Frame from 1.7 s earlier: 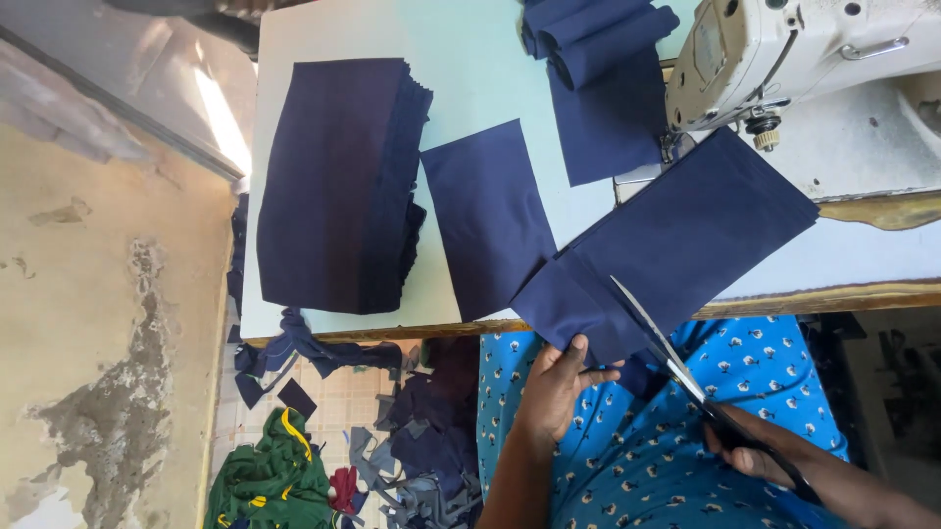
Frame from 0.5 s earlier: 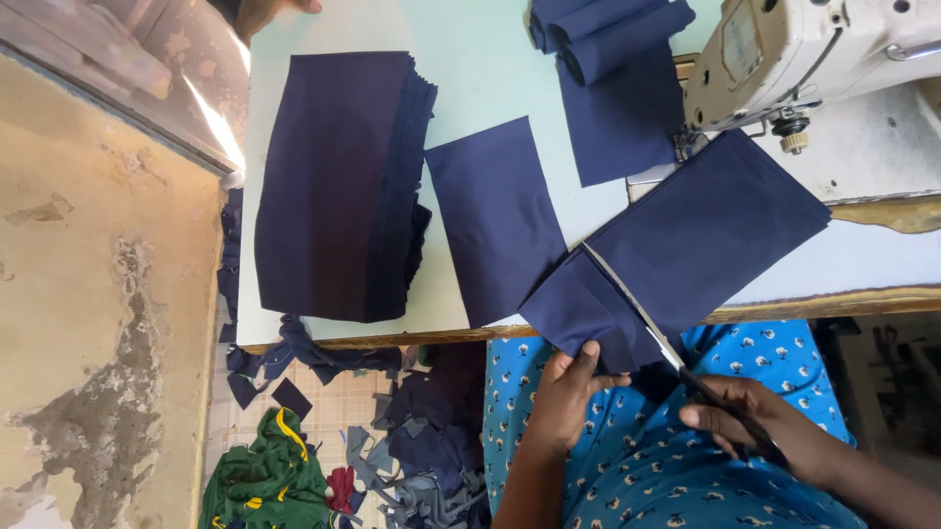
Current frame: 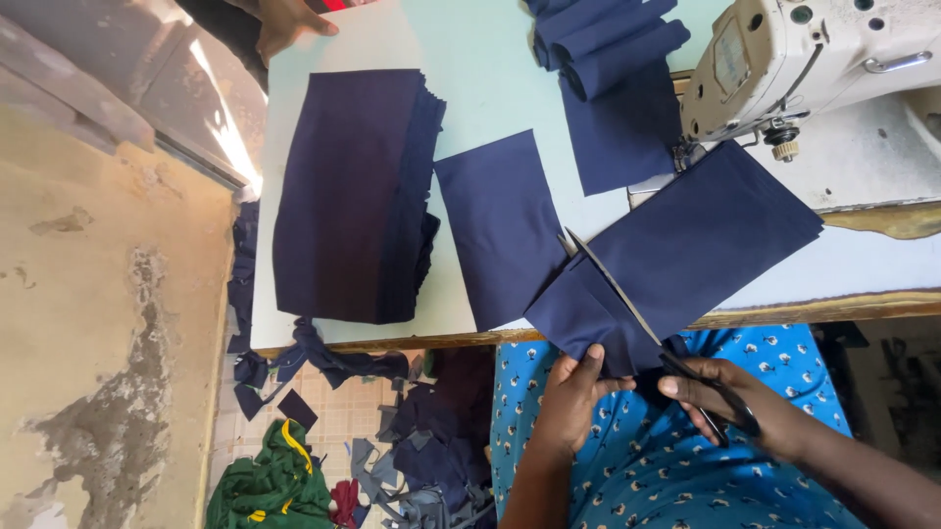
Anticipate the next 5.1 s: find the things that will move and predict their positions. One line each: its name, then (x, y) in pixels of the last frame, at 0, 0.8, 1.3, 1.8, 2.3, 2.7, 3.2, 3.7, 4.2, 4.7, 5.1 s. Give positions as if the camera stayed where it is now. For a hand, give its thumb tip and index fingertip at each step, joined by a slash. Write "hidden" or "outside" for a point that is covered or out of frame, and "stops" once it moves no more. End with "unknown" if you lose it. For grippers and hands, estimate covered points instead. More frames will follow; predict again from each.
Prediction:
black-handled scissors: (665, 353) outside (928, 176) outside stops
small stack of folded navy fabric: (691, 242) (713, 242) (713, 242) (713, 242) (795, 219) (896, 217) (795, 330) (720, 411) outside stops
navy fabric offcut: (588, 316) (437, 426) hidden hidden hidden hidden hidden hidden hidden hidden hidden
navy fabric rectangle: (500, 228) (500, 228) (498, 212) (497, 214) (498, 211) (507, 216) (513, 227) (518, 232) (530, 235) hidden hidden
long navy fabric strip: hidden hidden hidden hidden hidden hidden hidden hidden (827, 307) (723, 401) (744, 419)
left hand: (599, 343)/(614, 332) (464, 430)/(441, 416) (563, 287)/(561, 271) (550, 308)/(556, 274) (568, 296)/(559, 267) (598, 324)/(573, 276) (589, 335)/(575, 294) (575, 334)/(574, 299) (571, 327)/(577, 317) (729, 353)/(703, 325) (764, 357)/(737, 344)
right hand: (659, 383)/(691, 412) (910, 228)/(924, 225) (918, 226)/outside (769, 258)/(764, 229) (671, 274)/(680, 247) (752, 264)/(746, 254) (692, 414)/(696, 407) (638, 410)/(640, 417) (923, 259)/(890, 241) (745, 343)/(730, 353) (765, 376)/(764, 376)

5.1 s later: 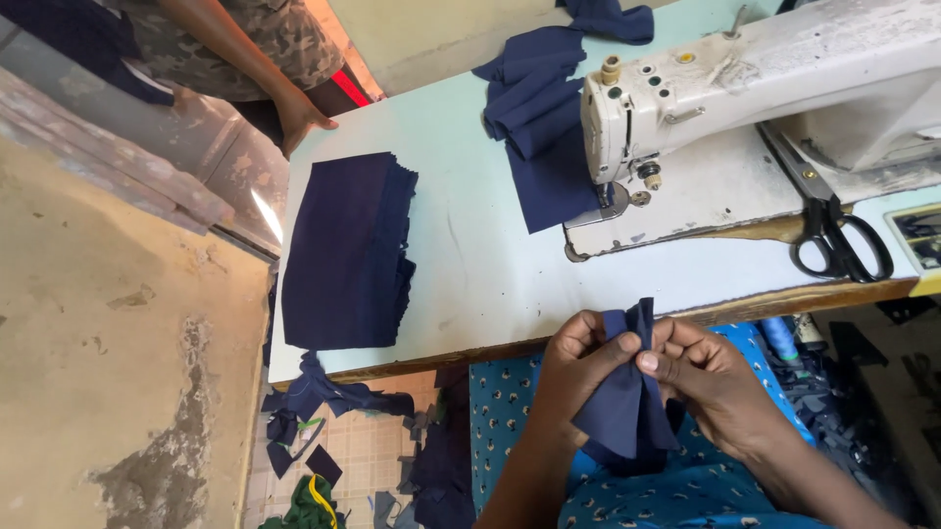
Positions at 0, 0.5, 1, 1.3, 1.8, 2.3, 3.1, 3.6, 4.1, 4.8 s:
long navy fabric strip: (628, 389) (637, 394) (617, 386) (615, 395) (638, 405) (599, 398) (591, 333) (599, 318) (602, 304) (589, 244)
left hand: (629, 335)/(618, 330) (679, 404)/(630, 341) (612, 344)/(633, 343) (632, 354)/(642, 351) (667, 372)/(680, 366) (551, 305)/(572, 285) (565, 218)/(566, 213) (591, 230)/(604, 211) (603, 243)/(615, 224) (607, 258)/(598, 222)
right hand: (642, 354)/(645, 355) (645, 355)/(655, 364) (645, 354)/(637, 357) (657, 359)/(645, 368) (680, 362)/(690, 367) (716, 366)/(718, 315) (610, 417)/(595, 405) (612, 394)/(597, 391) (615, 362)/(597, 361) (607, 344)/(596, 373)

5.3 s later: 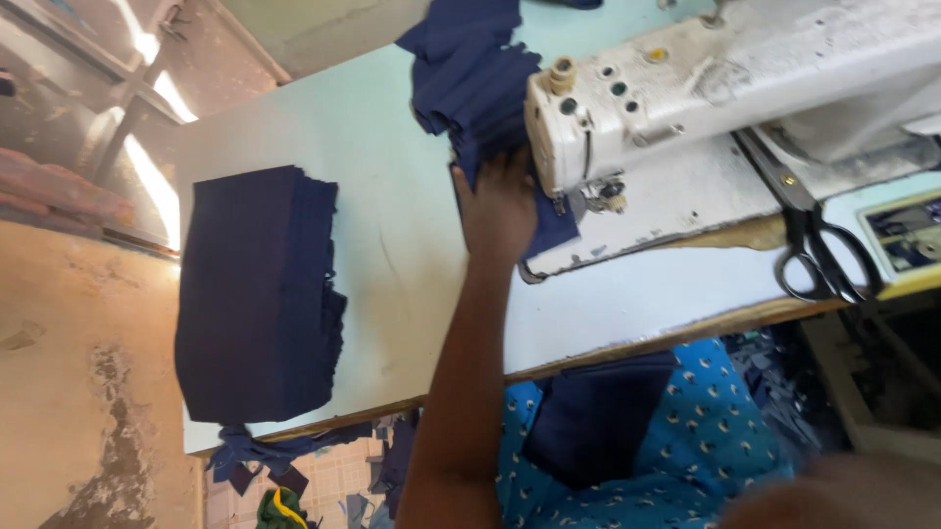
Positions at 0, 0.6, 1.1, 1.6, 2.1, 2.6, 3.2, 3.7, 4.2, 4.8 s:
long navy fabric strip: (522, 198) (510, 228) stops
long navy fabric strip: hidden hidden (564, 478) (605, 500) (621, 522) outside (541, 410) (567, 394) (569, 365) (542, 310)
left hand: (529, 178)/(525, 147) (461, 401)/(469, 395) (558, 501)/(548, 511) (600, 488)/(584, 499) (667, 523)/(605, 477) (546, 516)/(564, 487) (470, 257)/(479, 234) (578, 290)/(568, 258) (581, 253)/(572, 215) (577, 335)/(570, 292)

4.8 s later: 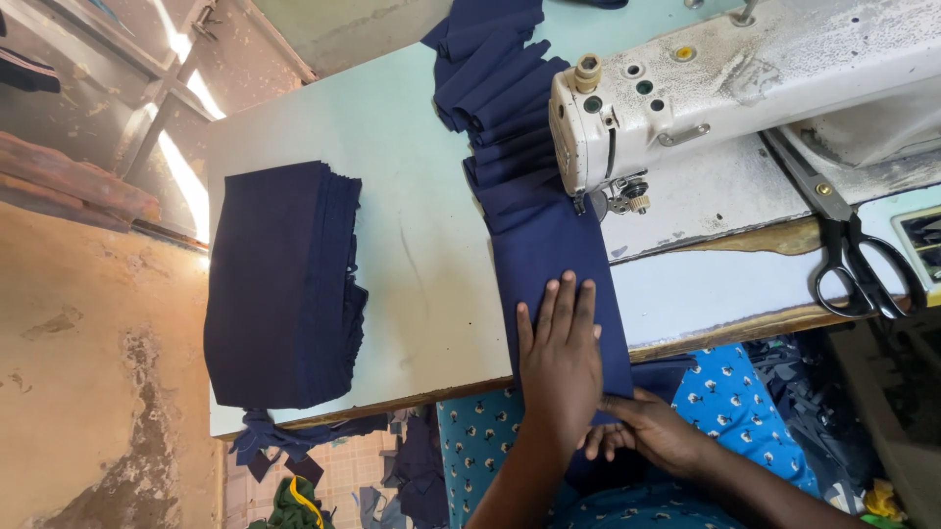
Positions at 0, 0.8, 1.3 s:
long navy fabric strip: (559, 301) (543, 195) (532, 218)
left hand: (594, 327)/(588, 285) (547, 173)/(554, 146) (503, 421)/(520, 413)
right hand: (592, 396)/(570, 416) (592, 389)/(585, 413) (592, 449)/(584, 448)

